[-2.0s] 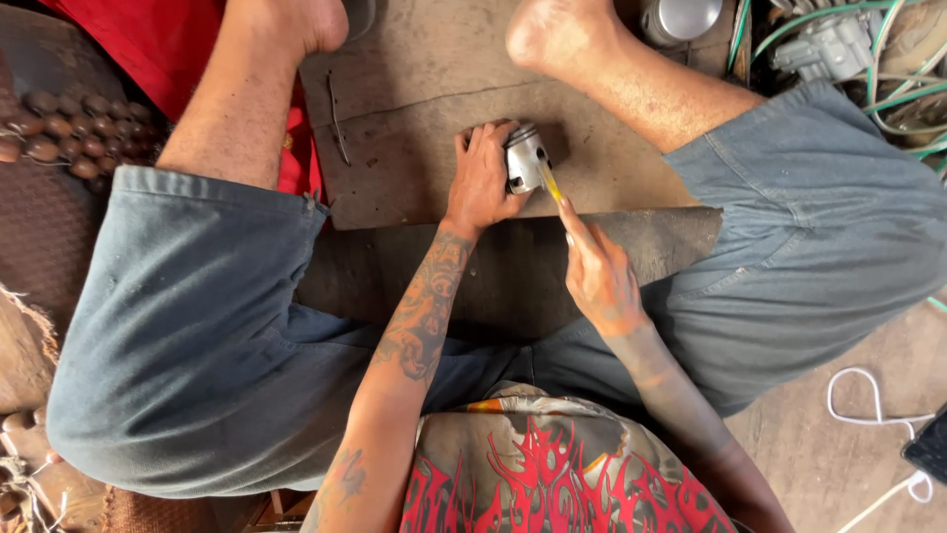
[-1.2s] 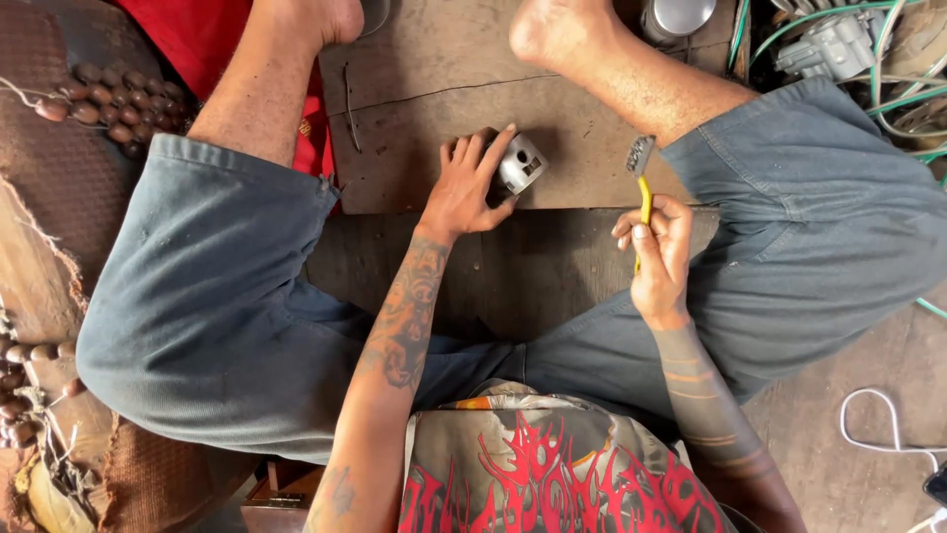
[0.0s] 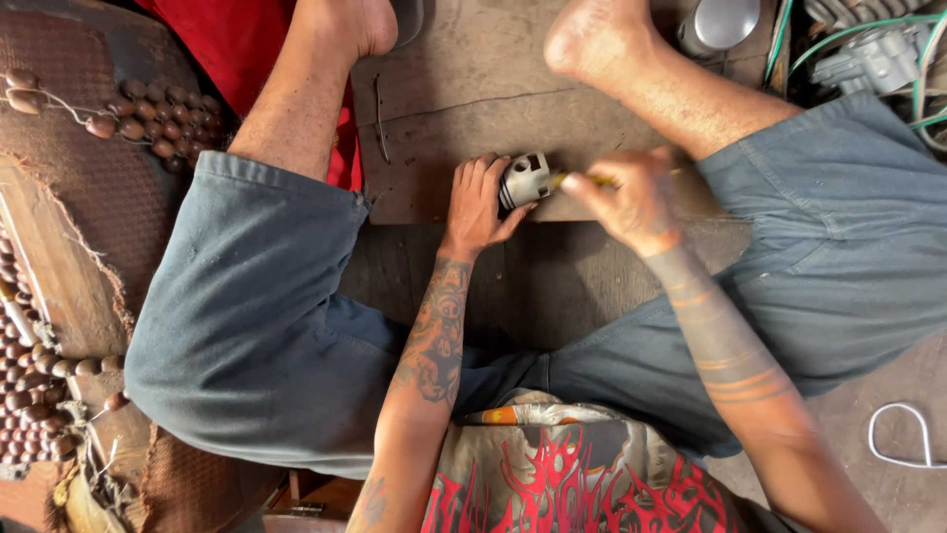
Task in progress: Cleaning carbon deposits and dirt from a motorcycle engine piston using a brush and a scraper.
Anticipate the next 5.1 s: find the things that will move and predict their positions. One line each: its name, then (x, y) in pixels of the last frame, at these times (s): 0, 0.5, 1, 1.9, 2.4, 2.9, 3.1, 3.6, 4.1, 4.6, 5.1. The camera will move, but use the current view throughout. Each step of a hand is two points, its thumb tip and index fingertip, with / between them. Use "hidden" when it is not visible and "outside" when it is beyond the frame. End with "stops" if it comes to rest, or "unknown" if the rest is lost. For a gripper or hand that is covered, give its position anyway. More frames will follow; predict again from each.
yellow-handled wire brush: (601, 181) (594, 165) (585, 162) (615, 126) (587, 142) (583, 149) (592, 139) (598, 134) (596, 141) (586, 154) (593, 136)
right hand: (566, 178)/(592, 192) (558, 169)/(591, 180) (547, 174)/(575, 175) (582, 139)/(610, 138) (544, 158)/(584, 156) (554, 165)/(581, 154) (560, 150)/(590, 147) (565, 144)/(599, 144) (563, 148)/(600, 150) (557, 162)/(589, 159) (564, 148)/(602, 145)

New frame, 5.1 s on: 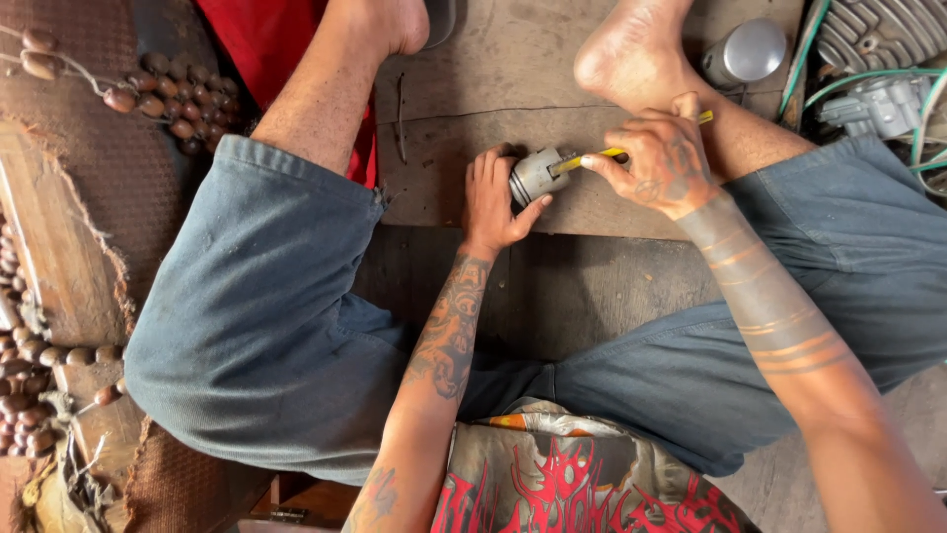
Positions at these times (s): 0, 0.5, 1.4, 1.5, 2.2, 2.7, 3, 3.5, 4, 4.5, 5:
silver engine piston: (539, 176) (537, 175) (538, 177) (537, 178) (584, 132) (695, 306) (706, 419) outside (685, 463) (681, 376) (697, 275)
yellow-handled wire brush: (616, 152) (608, 163) (610, 161) (613, 161) (797, 144) (805, 331) (824, 379) (946, 416) (904, 410) (809, 449) (918, 385)
left hand: (553, 201)/(519, 168) (553, 202)/(520, 169) (552, 202)/(520, 169) (552, 202)/(519, 169) (615, 164)/(558, 113) (753, 393)/(676, 200) (763, 482)/(690, 358) outside outside/(661, 362) (623, 437)/(668, 283) (606, 254)/(711, 152)
right hand: (586, 162)/(623, 163) (577, 171)/(612, 171) (581, 170)/(615, 169) (588, 166)/(622, 164) (826, 125)/(761, 169) (847, 327)/(788, 311) (879, 388)/(813, 351) outside/(925, 403) (930, 437)/(939, 386) (810, 466)/(814, 422) outside

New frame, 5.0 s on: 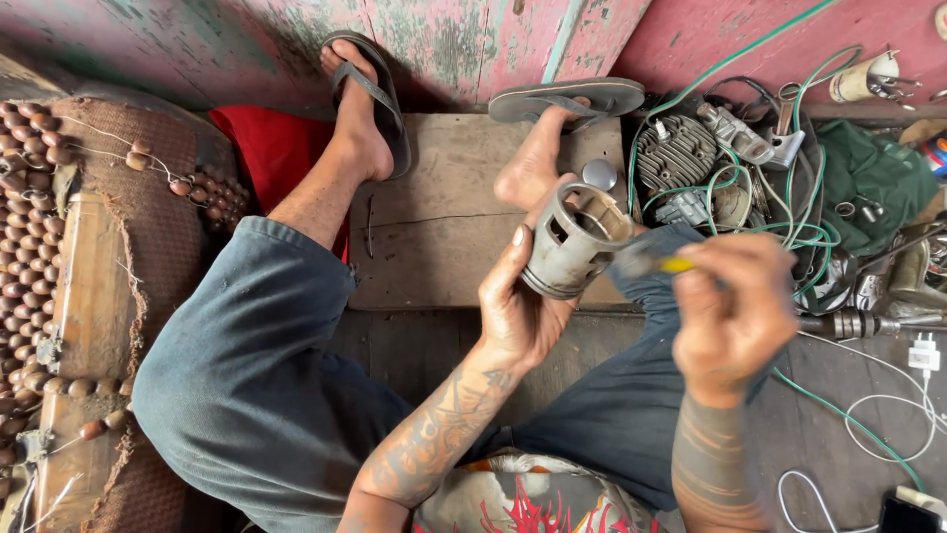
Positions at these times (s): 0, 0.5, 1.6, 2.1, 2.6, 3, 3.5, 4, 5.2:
yellow-handled wire brush: (681, 265) (669, 278) (662, 280) (659, 285) (654, 290) (658, 281) (652, 280) (683, 249) (675, 250)
left hand: (523, 228)/(566, 181) (555, 235)/(581, 203) (537, 232)/(559, 221) (568, 248)/(560, 218) (580, 255)/(562, 226) (580, 254)/(568, 229) (578, 253)/(563, 224) (573, 250)/(563, 229) (570, 248)/(567, 238)
right hand: (695, 270)/(692, 255) (632, 288)/(630, 272) (661, 284)/(648, 270) (662, 285)/(653, 273) (653, 288)/(646, 281) (661, 282)/(652, 273) (649, 280)/(645, 270) (685, 248)/(678, 240) (672, 246)/(668, 245)

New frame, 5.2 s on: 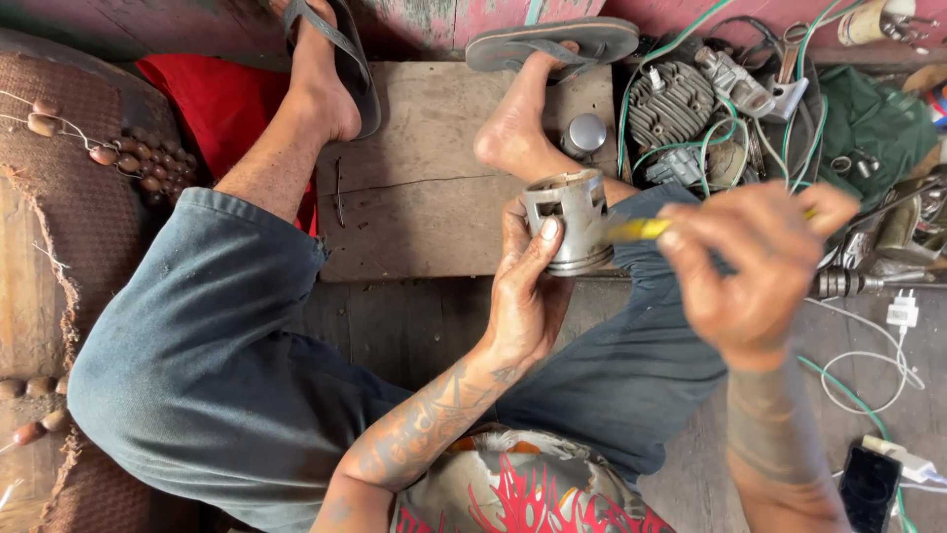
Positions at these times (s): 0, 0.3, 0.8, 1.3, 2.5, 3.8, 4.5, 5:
silver engine piston: (570, 222) (571, 218) (582, 222) (592, 235) (591, 247) (592, 239) (583, 231) (584, 236)
yellow-handled wire brush: (669, 227) (654, 233) (722, 192) (747, 246) (681, 276) (693, 248) (645, 294) (660, 286)
left hand: (551, 223)/(549, 211) (553, 219)/(552, 207) (560, 219)/(567, 199) (565, 237)/(571, 202) (542, 228)/(595, 177) (545, 212)/(610, 179) (571, 248)/(555, 176) (564, 242)/(566, 174)
right hand: (665, 223)/(661, 220) (644, 230)/(644, 231) (723, 184)/(719, 193) (738, 251)/(749, 235) (635, 292)/(666, 283) (663, 247)/(692, 250) (612, 301)/(645, 300) (633, 291)/(659, 285)

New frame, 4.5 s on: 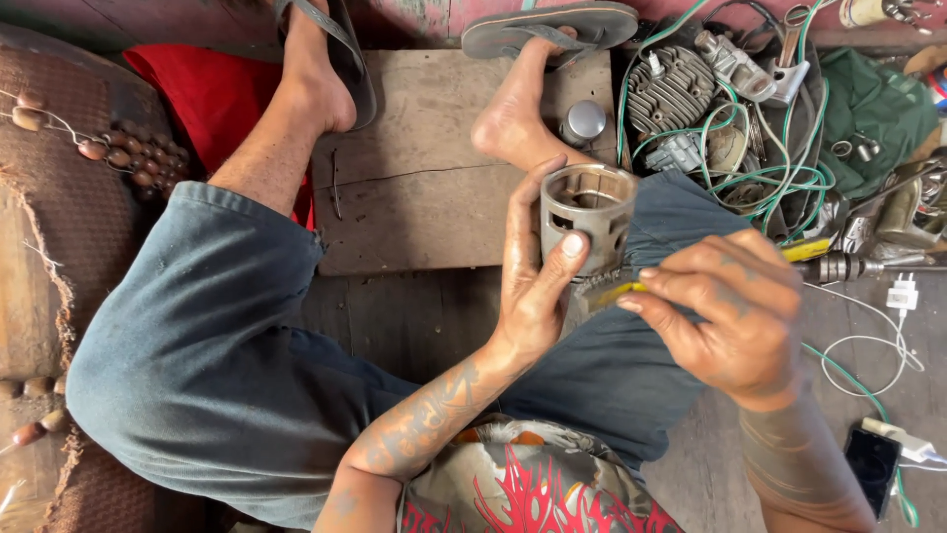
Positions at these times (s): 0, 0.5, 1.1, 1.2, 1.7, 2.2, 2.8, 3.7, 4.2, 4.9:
silver engine piston: (587, 222) (588, 227) (580, 219) (589, 217) (563, 221) (577, 227) (574, 232) outside outside outside
yellow-handled wire brush: (651, 286) (665, 277) (669, 259) (651, 268) (741, 255) (664, 272) (788, 241) (752, 527) outside outside
left hand: (576, 240)/(559, 167) (568, 234)/(570, 165) (563, 218)/(561, 161) (573, 219)/(568, 160) (509, 197)/(571, 152) (536, 224)/(566, 156) (514, 216)/(583, 154) outside outside outside/(673, 513)
right hand: (617, 293)/(650, 291) (638, 282)/(665, 277) (644, 262)/(675, 263) (621, 276)/(649, 273) (734, 259)/(742, 245) (647, 277)/(671, 277) (793, 250)/(800, 251) outside/(698, 469) outside/(760, 447) outside

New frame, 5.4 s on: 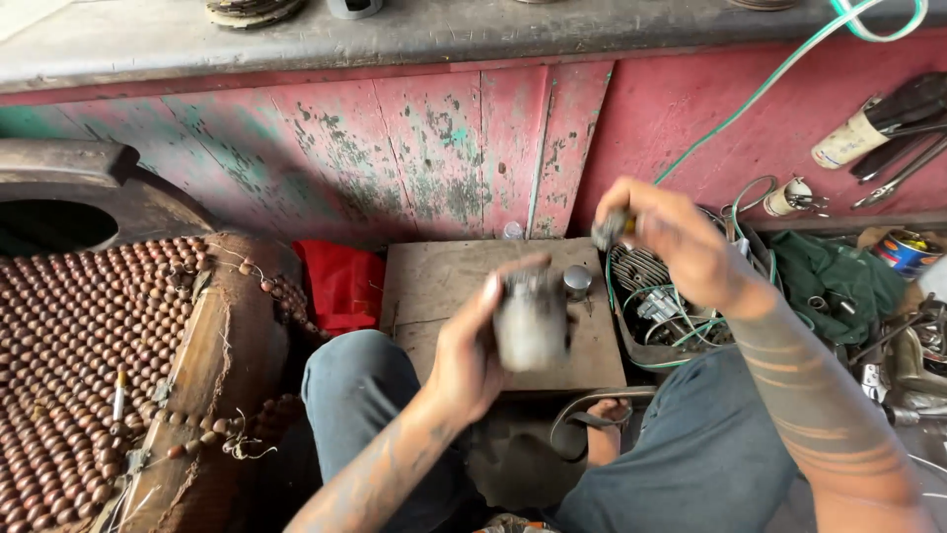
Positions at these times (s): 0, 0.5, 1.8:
silver engine piston: (530, 318) (546, 241) (544, 244)
yellow-handled wire brush: (627, 224) (629, 196) (635, 177)
left hand: (498, 287)/(546, 258) (503, 208)/(538, 199) (521, 238)/(530, 212)
right hand: (649, 212)/(591, 218) (581, 180)/(617, 219) (578, 176)/(615, 212)

